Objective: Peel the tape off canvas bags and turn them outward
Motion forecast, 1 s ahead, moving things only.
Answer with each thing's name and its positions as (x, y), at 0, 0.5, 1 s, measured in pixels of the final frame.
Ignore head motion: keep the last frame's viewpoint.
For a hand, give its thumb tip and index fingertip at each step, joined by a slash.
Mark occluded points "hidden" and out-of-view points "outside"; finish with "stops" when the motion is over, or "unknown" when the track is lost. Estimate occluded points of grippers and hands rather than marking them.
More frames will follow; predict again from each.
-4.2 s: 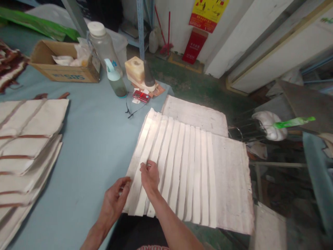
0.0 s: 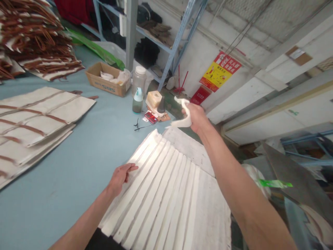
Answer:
white tape strip: (186, 118) (116, 197) hidden
left hand: (135, 164)/(135, 166) (87, 206)/(117, 193) unknown
right hand: (182, 101)/(183, 106) (104, 191)/(111, 194) unknown

